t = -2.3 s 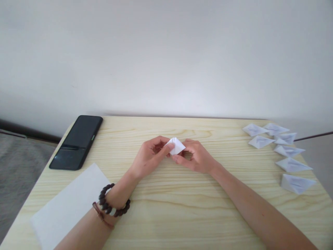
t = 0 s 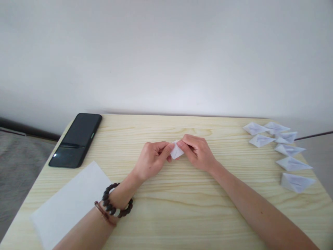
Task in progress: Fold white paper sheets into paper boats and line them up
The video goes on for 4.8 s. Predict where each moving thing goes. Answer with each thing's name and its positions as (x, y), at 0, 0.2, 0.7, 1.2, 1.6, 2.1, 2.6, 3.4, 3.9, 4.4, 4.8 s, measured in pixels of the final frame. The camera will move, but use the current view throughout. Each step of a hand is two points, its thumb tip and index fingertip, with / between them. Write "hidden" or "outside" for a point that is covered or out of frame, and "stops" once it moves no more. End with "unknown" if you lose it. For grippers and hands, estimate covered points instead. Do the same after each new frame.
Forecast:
folded white paper boat: (176, 149) (175, 143) (172, 143) (176, 154) (175, 149) (169, 136) (175, 140) (174, 139) (176, 144) stops
left hand: (175, 145)/(173, 159) (172, 140)/(174, 149) (178, 150)/(174, 151) (176, 148)/(173, 150) (172, 142)/(170, 144) (155, 129)/(153, 133) (172, 150)/(167, 140) (168, 143)/(167, 144) (172, 149)/(170, 150) (171, 144)/(171, 141) (169, 143)/(172, 142)
right hand: (178, 143)/(186, 154) (179, 142)/(184, 153) (178, 146)/(186, 155) (177, 149)/(177, 151) (180, 144)/(180, 146) (185, 140)/(182, 138) (188, 139)/(185, 138) (188, 140)/(186, 140) (181, 150)/(182, 149) (181, 144)/(182, 140) (181, 143)/(181, 141)

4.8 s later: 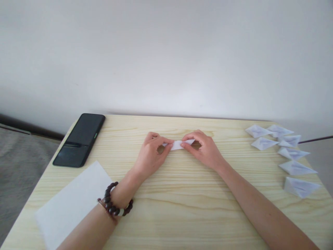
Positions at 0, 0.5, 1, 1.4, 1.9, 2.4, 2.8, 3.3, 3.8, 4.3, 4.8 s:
folded white paper boat: (177, 144) (175, 146) (178, 145) (179, 145) (182, 154) (184, 162) (185, 164) (185, 160) (186, 164) (186, 162) (184, 157)
left hand: (172, 145)/(174, 144) (170, 147)/(173, 146) (170, 160)/(177, 148) (166, 162)/(172, 148) (175, 156)/(178, 152) (182, 163)/(181, 164) (184, 162)/(173, 166) (181, 163)/(166, 172) (183, 167)/(173, 179) (180, 164)/(173, 184) (179, 162)/(165, 183)
right hand: (183, 144)/(183, 143) (184, 149)/(177, 148) (192, 156)/(180, 147) (196, 156)/(186, 145) (185, 158)/(181, 150) (187, 164)/(186, 166) (189, 161)/(197, 173) (193, 158)/(187, 162) (185, 170)/(192, 181) (194, 160)/(193, 177) (193, 153)/(193, 165)

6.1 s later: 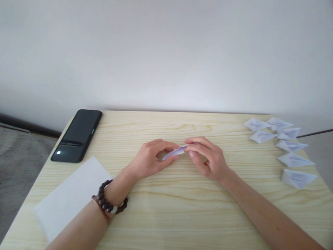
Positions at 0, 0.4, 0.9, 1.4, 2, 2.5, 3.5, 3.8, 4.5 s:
folded white paper boat: (176, 152) (177, 150) (181, 150) (180, 151) (180, 149) (180, 150) (181, 145) (178, 142) (177, 147)
left hand: (176, 157)/(179, 149) (174, 153)/(179, 147) (176, 158)/(180, 145) (175, 155)/(178, 153) (176, 152)/(178, 146) (177, 153)/(180, 145) (171, 147)/(171, 145) (168, 143)/(169, 142) (169, 146)/(170, 148)
right hand: (192, 153)/(185, 152) (190, 151)/(184, 148) (190, 153)/(185, 147) (186, 154)/(183, 150) (183, 152)/(180, 147) (182, 154)/(180, 148) (186, 149)/(184, 140) (193, 143)/(189, 141) (190, 146)/(185, 146)

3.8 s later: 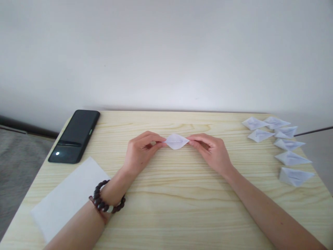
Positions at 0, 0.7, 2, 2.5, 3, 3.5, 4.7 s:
folded white paper boat: (176, 142) (175, 147) (176, 143) (176, 142) (175, 143) (195, 139) (268, 155)
left hand: (166, 143)/(167, 142) (167, 145)/(169, 147) (166, 143)/(165, 139) (161, 142)/(163, 142) (161, 147)/(165, 143) (171, 144)/(173, 144) (177, 154)/(180, 141)
right hand: (191, 143)/(187, 141) (188, 146)/(183, 146) (191, 141)/(187, 140) (193, 138)/(190, 138) (190, 140)/(188, 141) (212, 136)/(209, 136) (229, 147)/(226, 146)

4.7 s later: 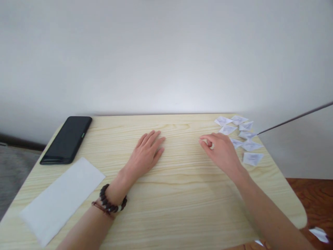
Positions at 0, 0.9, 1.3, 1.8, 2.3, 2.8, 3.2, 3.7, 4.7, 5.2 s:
white paper sheet: (62, 199) (108, 173) (118, 151) (129, 149) (153, 145) (163, 143) (161, 142) (160, 141) (161, 145) (161, 145)
left hand: (162, 149)/(164, 140) (132, 174)/(123, 151) (137, 153)/(130, 137) (139, 143)/(141, 139) (141, 126)/(143, 121) (153, 141)/(150, 136) (154, 138)/(151, 135) (152, 139)/(154, 133) (154, 138)/(153, 135) (155, 135)/(155, 136)
right hand: (203, 140)/(201, 140) (162, 145)/(157, 144) (162, 144)/(158, 142) (158, 147)/(156, 144) (173, 131)/(174, 137) (180, 124)/(177, 130) (166, 137)/(165, 137) (167, 140)/(165, 139) (170, 136)/(165, 136) (166, 139)/(165, 138)

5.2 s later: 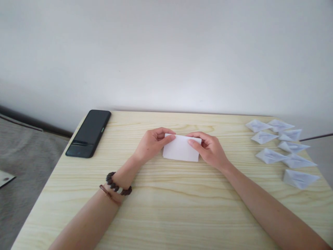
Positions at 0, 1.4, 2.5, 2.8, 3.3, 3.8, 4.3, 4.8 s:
white paper sheet: (182, 148) (181, 148) (185, 160) (181, 159) (170, 147) (183, 155) (188, 152) (184, 155)
left hand: (177, 137)/(175, 137) (176, 138)/(173, 134) (181, 147)/(180, 150) (180, 145)/(177, 149) (168, 135)/(166, 138) (179, 143)/(178, 145) (168, 140)/(167, 142) (178, 146)/(178, 148)
right hand: (188, 141)/(186, 139) (189, 141)/(184, 136) (184, 147)/(183, 151) (186, 146)/(185, 151) (194, 140)/(194, 145) (189, 144)/(186, 144) (193, 141)/(193, 147) (188, 146)/(188, 150)

